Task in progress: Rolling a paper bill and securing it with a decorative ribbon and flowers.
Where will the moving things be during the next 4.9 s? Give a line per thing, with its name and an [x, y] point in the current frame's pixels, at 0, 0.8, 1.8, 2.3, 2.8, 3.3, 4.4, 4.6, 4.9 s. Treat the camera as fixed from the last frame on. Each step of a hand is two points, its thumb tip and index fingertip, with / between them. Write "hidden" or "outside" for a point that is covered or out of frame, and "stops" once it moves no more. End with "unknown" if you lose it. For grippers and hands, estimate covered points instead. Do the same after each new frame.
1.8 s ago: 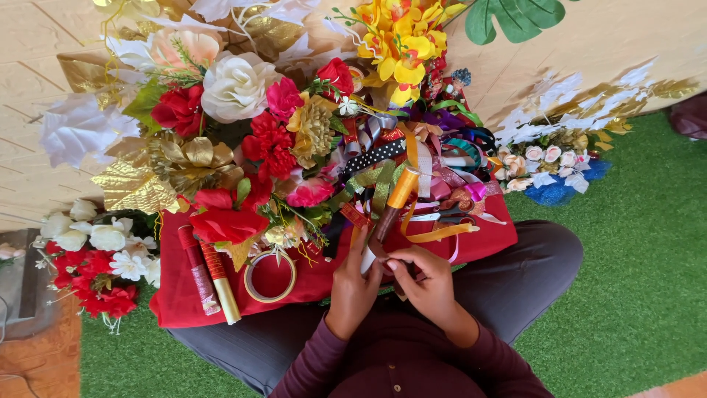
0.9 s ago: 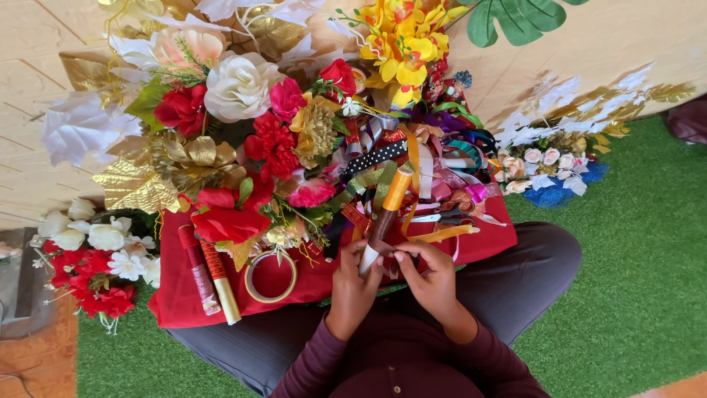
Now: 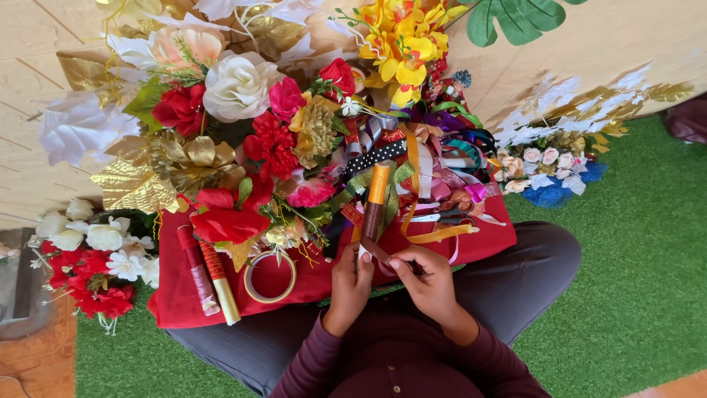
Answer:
paper roll wrapped in brown and orange ribbon: [371, 222] [374, 239] [375, 232] [369, 230] [373, 231] [370, 227] [366, 223] stops
left hand: [363, 254]/[369, 247] [367, 272]/[384, 246] [373, 263]/[376, 251] [373, 261]/[365, 252] [363, 258]/[374, 248] [374, 260]/[365, 246] [360, 251]/[367, 243] [353, 251]/[370, 247] [352, 249]/[369, 250]
right hand: [392, 257]/[386, 262] [393, 253]/[393, 264] [392, 252]/[393, 258] [394, 254]/[395, 259] [393, 250]/[393, 255] [397, 246]/[394, 246] [396, 247]/[398, 246] [396, 248]/[395, 247] [393, 249]/[390, 248]

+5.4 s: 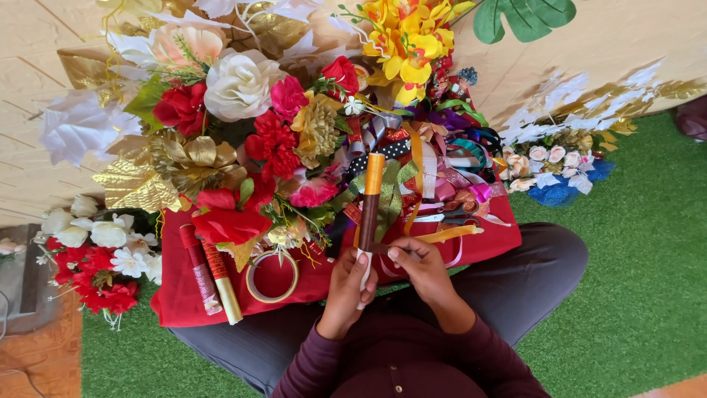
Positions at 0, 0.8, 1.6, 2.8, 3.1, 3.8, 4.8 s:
left hand: [365, 255]/[365, 264] [374, 258]/[376, 260] [370, 253]/[378, 251] [367, 252]/[372, 253] [370, 253]/[374, 255] stops
right hand: [390, 251]/[388, 254] [385, 254]/[385, 252] [389, 254]/[387, 251] [383, 258]/[385, 243] [382, 254]/[387, 240] [375, 255]/[376, 243] [373, 264]/[370, 248]

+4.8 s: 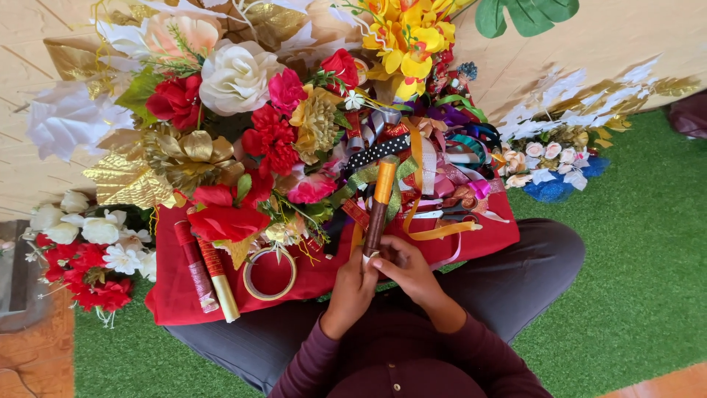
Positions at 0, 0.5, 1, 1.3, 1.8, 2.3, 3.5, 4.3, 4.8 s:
paper roll wrapped in brown and orange ribbon: [374, 228] [383, 232] [380, 235] [381, 237] [378, 236] [381, 239] [398, 242] [402, 234] [392, 225]
left hand: [374, 260]/[376, 256] [378, 267]/[375, 257] [379, 266]/[391, 252] [377, 267]/[389, 264] [378, 269]/[384, 270] [379, 287]/[384, 281] [391, 279]/[384, 278] [388, 263]/[384, 248] [381, 258]/[375, 245]
right hand: [372, 261]/[368, 244] [375, 258]/[373, 246] [375, 259]/[374, 256] [376, 261]/[372, 256] [379, 267]/[371, 251] [370, 270]/[366, 252] [389, 267]/[382, 246] [412, 251]/[412, 251] [390, 257]/[393, 262]

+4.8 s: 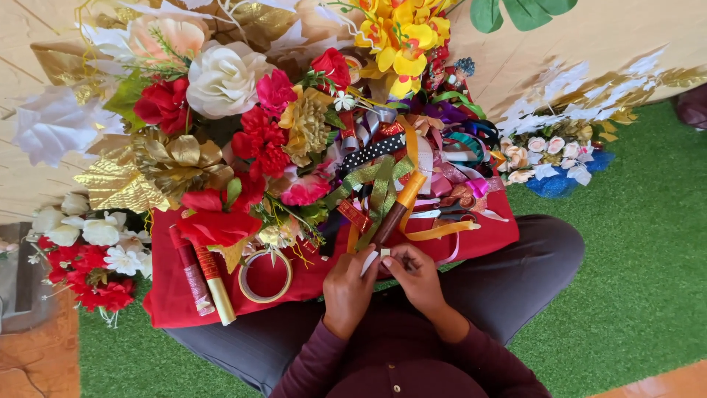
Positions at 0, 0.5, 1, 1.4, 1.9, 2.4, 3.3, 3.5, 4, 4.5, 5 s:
paper roll wrapped in brown and orange ribbon: [388, 227] [378, 223] [378, 227] [375, 227] [373, 227] [372, 225] [375, 221] stops
left hand: [377, 260]/[371, 247] [371, 257]/[363, 245] [375, 260]/[352, 247] [378, 258]/[366, 244] [365, 254]/[370, 249] [370, 251]/[364, 266] [373, 254]/[366, 263] stops
right hand: [386, 258]/[390, 263] [409, 248]/[411, 247] [382, 251]/[399, 248] [378, 249]/[398, 245] [375, 252]/[393, 248] [385, 243]/[390, 234] [376, 249]/[374, 244] [369, 250]/[366, 244] [372, 248]/[367, 242] [373, 246]/[375, 239] [378, 246]/[391, 228]

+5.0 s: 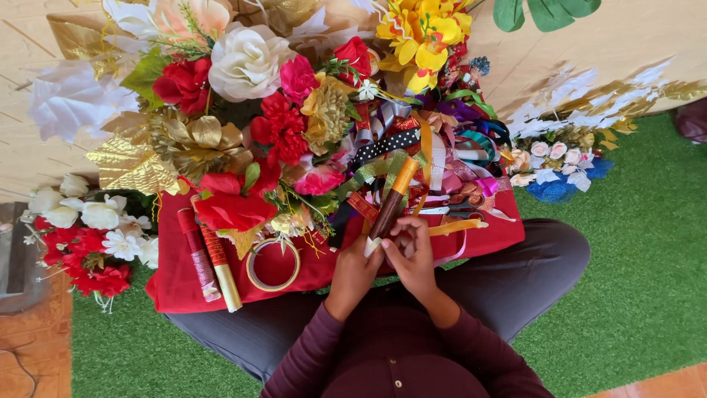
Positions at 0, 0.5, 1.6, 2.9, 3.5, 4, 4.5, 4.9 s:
paper roll wrapped in brown and orange ribbon: [387, 214] [389, 216] [389, 215] [382, 211] [374, 205] stops
black-handled scissors: [454, 208] [454, 208] [454, 208] [455, 212] [487, 229] [418, 264] [411, 264] [408, 262]
right hand: [385, 239]/[399, 222] [375, 244]/[395, 208] [377, 244]/[377, 217] [465, 222]/[469, 210] [501, 241]/[508, 233] [426, 274]/[425, 265] [422, 275]/[418, 266] [417, 272]/[412, 262]

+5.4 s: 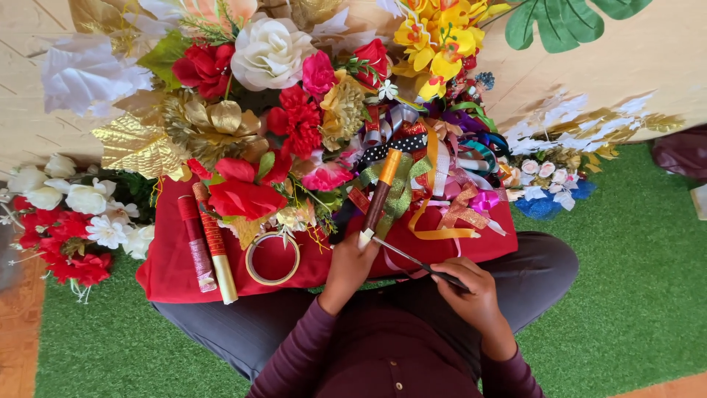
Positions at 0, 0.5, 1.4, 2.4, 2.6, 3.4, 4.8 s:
black-handled scissors: [425, 266] [417, 265] [410, 251] [423, 256] [423, 258] [414, 263] [427, 262]
right hand: [434, 278]/[432, 267] [422, 273]/[422, 264] [418, 258]/[419, 246] [433, 261]/[433, 251] [432, 264]/[433, 253] [428, 272]/[428, 252] [437, 266]/[441, 257]

